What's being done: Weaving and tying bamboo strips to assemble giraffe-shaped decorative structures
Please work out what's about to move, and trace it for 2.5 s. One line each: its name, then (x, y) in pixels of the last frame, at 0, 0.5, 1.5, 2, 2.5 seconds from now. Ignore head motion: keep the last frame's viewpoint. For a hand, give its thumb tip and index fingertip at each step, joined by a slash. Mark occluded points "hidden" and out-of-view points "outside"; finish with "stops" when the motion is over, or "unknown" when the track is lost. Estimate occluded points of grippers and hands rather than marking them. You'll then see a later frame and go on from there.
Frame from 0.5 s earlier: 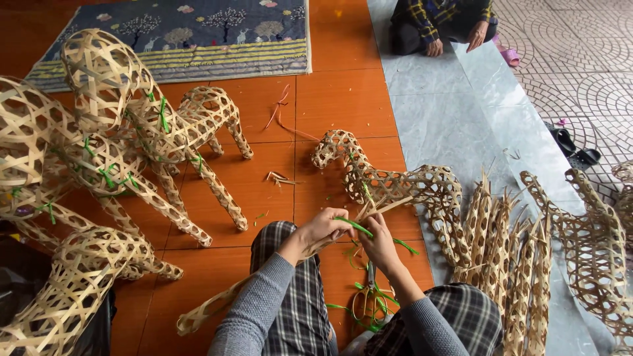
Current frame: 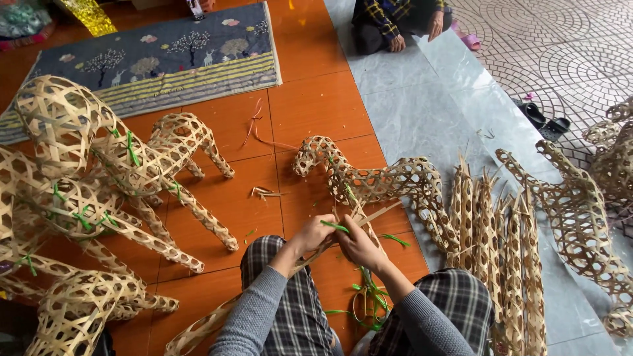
woven bamboo leg tube: (300, 265) (295, 271) (294, 265) (288, 275) (259, 297)
left hand: (336, 226)/(332, 233) (331, 232)/(330, 231) (329, 226)/(330, 223) (323, 229)/(326, 210) (324, 229)/(325, 219)

